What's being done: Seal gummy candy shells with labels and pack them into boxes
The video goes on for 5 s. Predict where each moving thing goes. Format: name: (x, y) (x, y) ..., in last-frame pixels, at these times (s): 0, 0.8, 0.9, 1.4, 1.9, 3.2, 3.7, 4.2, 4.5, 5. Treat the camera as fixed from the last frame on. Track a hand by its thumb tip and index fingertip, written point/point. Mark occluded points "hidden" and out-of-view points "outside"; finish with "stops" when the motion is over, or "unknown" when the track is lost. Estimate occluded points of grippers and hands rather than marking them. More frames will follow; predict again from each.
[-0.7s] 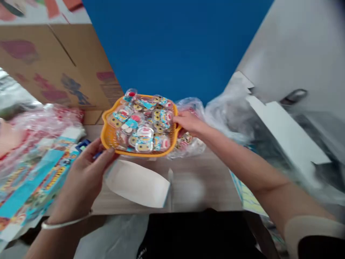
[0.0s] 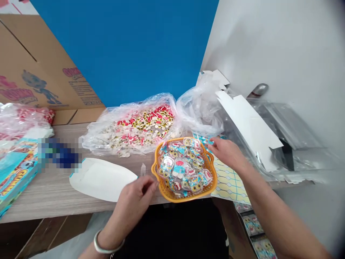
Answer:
gummy candy shell with cartoon label: hidden (158, 146) (156, 146) (152, 156) (168, 147) hidden hidden hidden hidden hidden
gummy candy shell with cartoon label: hidden (177, 144) (179, 140) (183, 136) (187, 132) (187, 141) (185, 145) (180, 143) (177, 148) (146, 158)
left hand: (157, 182)/(155, 188) (161, 145)/(159, 139) (156, 144)/(153, 137) (154, 142)/(156, 143) (178, 145)/(174, 138) (188, 147)/(182, 150) (188, 150)/(183, 149) (181, 147)/(178, 146) (182, 151)/(180, 150) (147, 152)/(145, 152)
right hand: (204, 146)/(205, 145) (183, 146)/(175, 137) (183, 143)/(175, 135) (180, 151)/(168, 145) (189, 133)/(192, 133) (192, 142)/(193, 142) (189, 145)/(189, 147) (185, 146)/(185, 147) (180, 144)/(180, 144) (173, 154)/(173, 149)

